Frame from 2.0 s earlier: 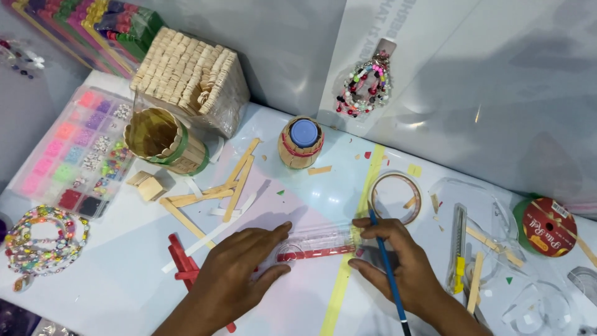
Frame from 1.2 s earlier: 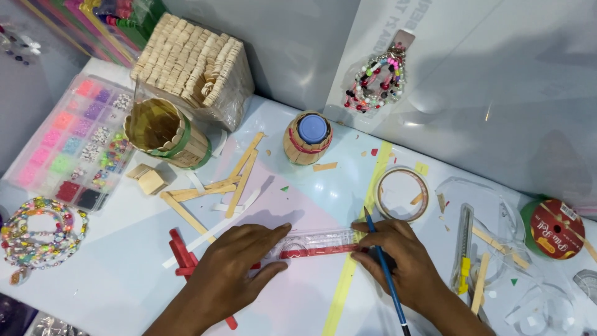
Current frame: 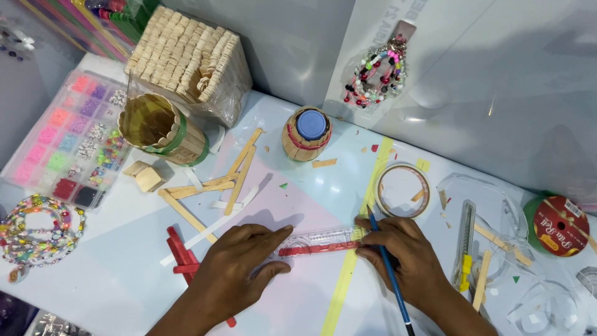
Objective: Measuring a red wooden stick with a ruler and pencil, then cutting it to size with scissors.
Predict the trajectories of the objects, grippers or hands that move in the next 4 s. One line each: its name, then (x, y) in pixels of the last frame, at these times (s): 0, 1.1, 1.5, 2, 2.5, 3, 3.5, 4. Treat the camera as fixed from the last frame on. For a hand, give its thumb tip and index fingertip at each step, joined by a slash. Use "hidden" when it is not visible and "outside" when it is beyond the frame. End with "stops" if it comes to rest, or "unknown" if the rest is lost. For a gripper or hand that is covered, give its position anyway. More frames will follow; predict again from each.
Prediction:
left hand: (289, 265)/(289, 227) (288, 263)/(289, 232) (287, 261)/(289, 232) (287, 261)/(289, 231) (288, 259)/(289, 231) (287, 262)/(291, 248) (299, 255)/(292, 250) (303, 251)/(306, 232)

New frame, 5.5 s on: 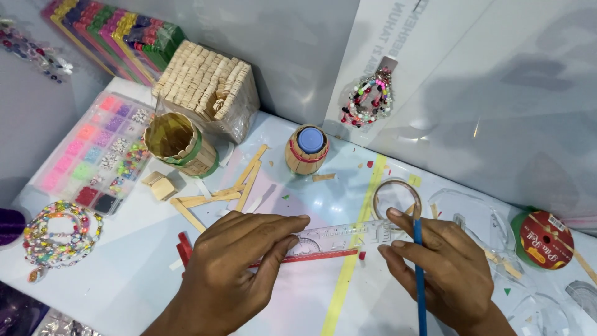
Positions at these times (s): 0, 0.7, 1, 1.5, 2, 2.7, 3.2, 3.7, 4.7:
clear plastic ruler: (312, 242) (305, 255) (305, 255) (305, 255) (303, 250) stops
blue pencil: (420, 275) (391, 277) (389, 276) (390, 276) (389, 275) (382, 275) (380, 275) (378, 274) (373, 274)
left hand: (291, 235)/(303, 220) (297, 275)/(299, 247) (299, 276)/(298, 247) (300, 275)/(297, 245) (301, 268)/(296, 239) (292, 269)/(292, 241) (291, 269)/(292, 240) (292, 269)/(292, 241) (282, 267)/(309, 252)
right hand: (383, 249)/(395, 249) (361, 263)/(365, 251) (360, 263)/(363, 251) (360, 263)/(364, 249) (359, 257)/(362, 243) (356, 256)/(355, 244) (355, 255)/(355, 242) (354, 254)/(355, 243) (353, 257)/(351, 240)

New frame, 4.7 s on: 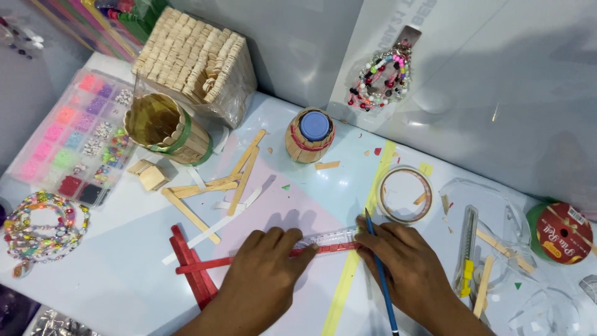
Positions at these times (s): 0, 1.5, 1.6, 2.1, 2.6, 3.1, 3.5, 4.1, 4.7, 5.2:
blue pencil: (381, 273) (357, 242) (354, 242) (349, 242) (360, 229) (391, 268) (385, 269) (388, 269) (378, 269) (377, 270)
left hand: (282, 263)/(311, 246) (294, 278)/(309, 262) (295, 278)/(307, 263) (294, 279)/(308, 260) (292, 279)/(309, 260) (290, 274)/(306, 265) (301, 265)/(308, 232) (298, 263)/(304, 227) (292, 264)/(296, 229) (292, 262)/(295, 230)
right hand: (359, 253)/(356, 236) (327, 250)/(328, 246) (325, 249)/(327, 248) (323, 252)/(324, 247) (327, 248)/(321, 247) (352, 244)/(341, 224) (356, 256)/(349, 229) (354, 254)/(348, 227) (347, 255)/(341, 230) (346, 256)/(342, 232)

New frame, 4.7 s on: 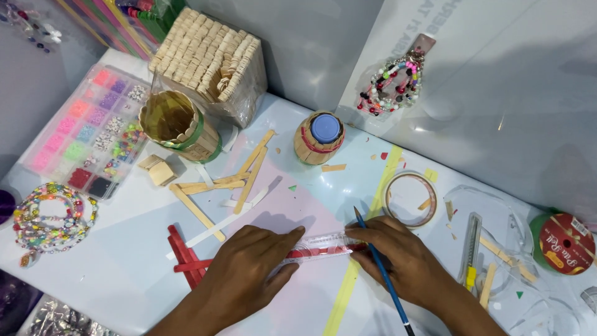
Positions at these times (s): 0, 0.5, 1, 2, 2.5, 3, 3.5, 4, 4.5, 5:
blue pencil: (382, 271) (382, 272) (378, 274) (374, 217) (357, 221) (352, 228) (345, 238) (342, 239) (339, 237) (344, 225)
left hand: (297, 263)/(302, 229) (297, 262)/(301, 230) (280, 260)/(304, 250) (292, 264)/(301, 261) (292, 264)/(309, 249) (291, 268)/(309, 250) stops
right hand: (352, 256)/(347, 231) (351, 257)/(347, 233) (351, 255)/(345, 235) (336, 244)/(326, 246) (321, 246)/(317, 247) (321, 248)/(315, 248) (322, 253)/(332, 255) (319, 252)/(324, 249) (316, 254)/(316, 250) (320, 250)/(321, 248)

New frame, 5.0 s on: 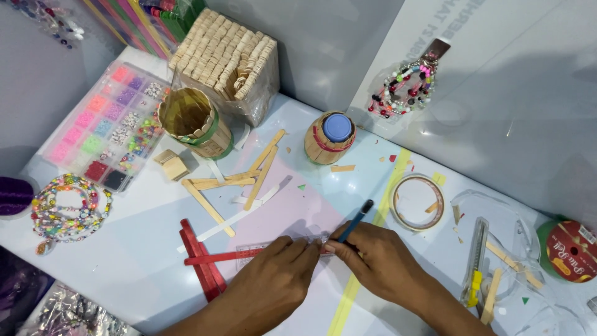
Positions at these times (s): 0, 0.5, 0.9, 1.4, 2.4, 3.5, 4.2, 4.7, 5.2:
clear plastic ruler: (301, 249) (308, 246) (314, 246) (310, 243) (309, 241) (294, 247) stops
blue pencil: (353, 225) (391, 275) (396, 278) (385, 273) (384, 271) (367, 221) (352, 226) (339, 240) (337, 240)
left hand: (302, 266)/(319, 248) (300, 264)/(315, 254) (305, 262)/(313, 238) (300, 261)/(309, 233) (295, 262)/(307, 247) (290, 262)/(311, 249) (291, 265)/(313, 248) (289, 266)/(313, 247) (289, 265)/(310, 252)
right hand: (328, 248)/(329, 246) (357, 260)/(355, 227) (358, 257)/(357, 233) (352, 256)/(351, 232) (350, 255)/(350, 232) (328, 243)/(321, 242) (320, 248)/(315, 244) (322, 251)/(324, 247) (316, 255)/(317, 250)

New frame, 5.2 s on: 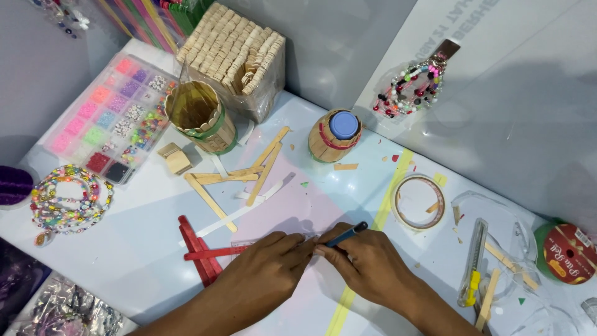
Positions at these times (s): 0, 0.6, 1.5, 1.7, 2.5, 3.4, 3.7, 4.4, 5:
clear plastic ruler: (299, 243) (302, 244) (305, 236) (305, 236) (272, 217) (285, 241) stops
blue pencil: (343, 236) (376, 270) (373, 263) (372, 261) (422, 256) (451, 278) stops
red wooden stick: (324, 248) (328, 248) (333, 246) (333, 246) (328, 241) (329, 210) (323, 205) (351, 224) (376, 263)
black-handled scissors: hidden hidden hidden hidden hidden hidden hidden (580, 310) (415, 264)
left hand: (293, 261)/(314, 248) (289, 262)/(312, 250) (294, 251)/(303, 224) (295, 251)/(303, 227) (340, 250)/(332, 236) (337, 210)/(338, 206) (330, 206)/(334, 197) (360, 228)/(365, 210) (388, 270)/(395, 242)
right hand: (320, 251)/(320, 246) (370, 235)/(351, 219) (360, 252)/(354, 220) (357, 247)/(353, 218) (395, 272)/(425, 288) (493, 230)/(490, 241) (537, 230)/(529, 236) (581, 306)/(560, 289) (446, 289)/(396, 263)

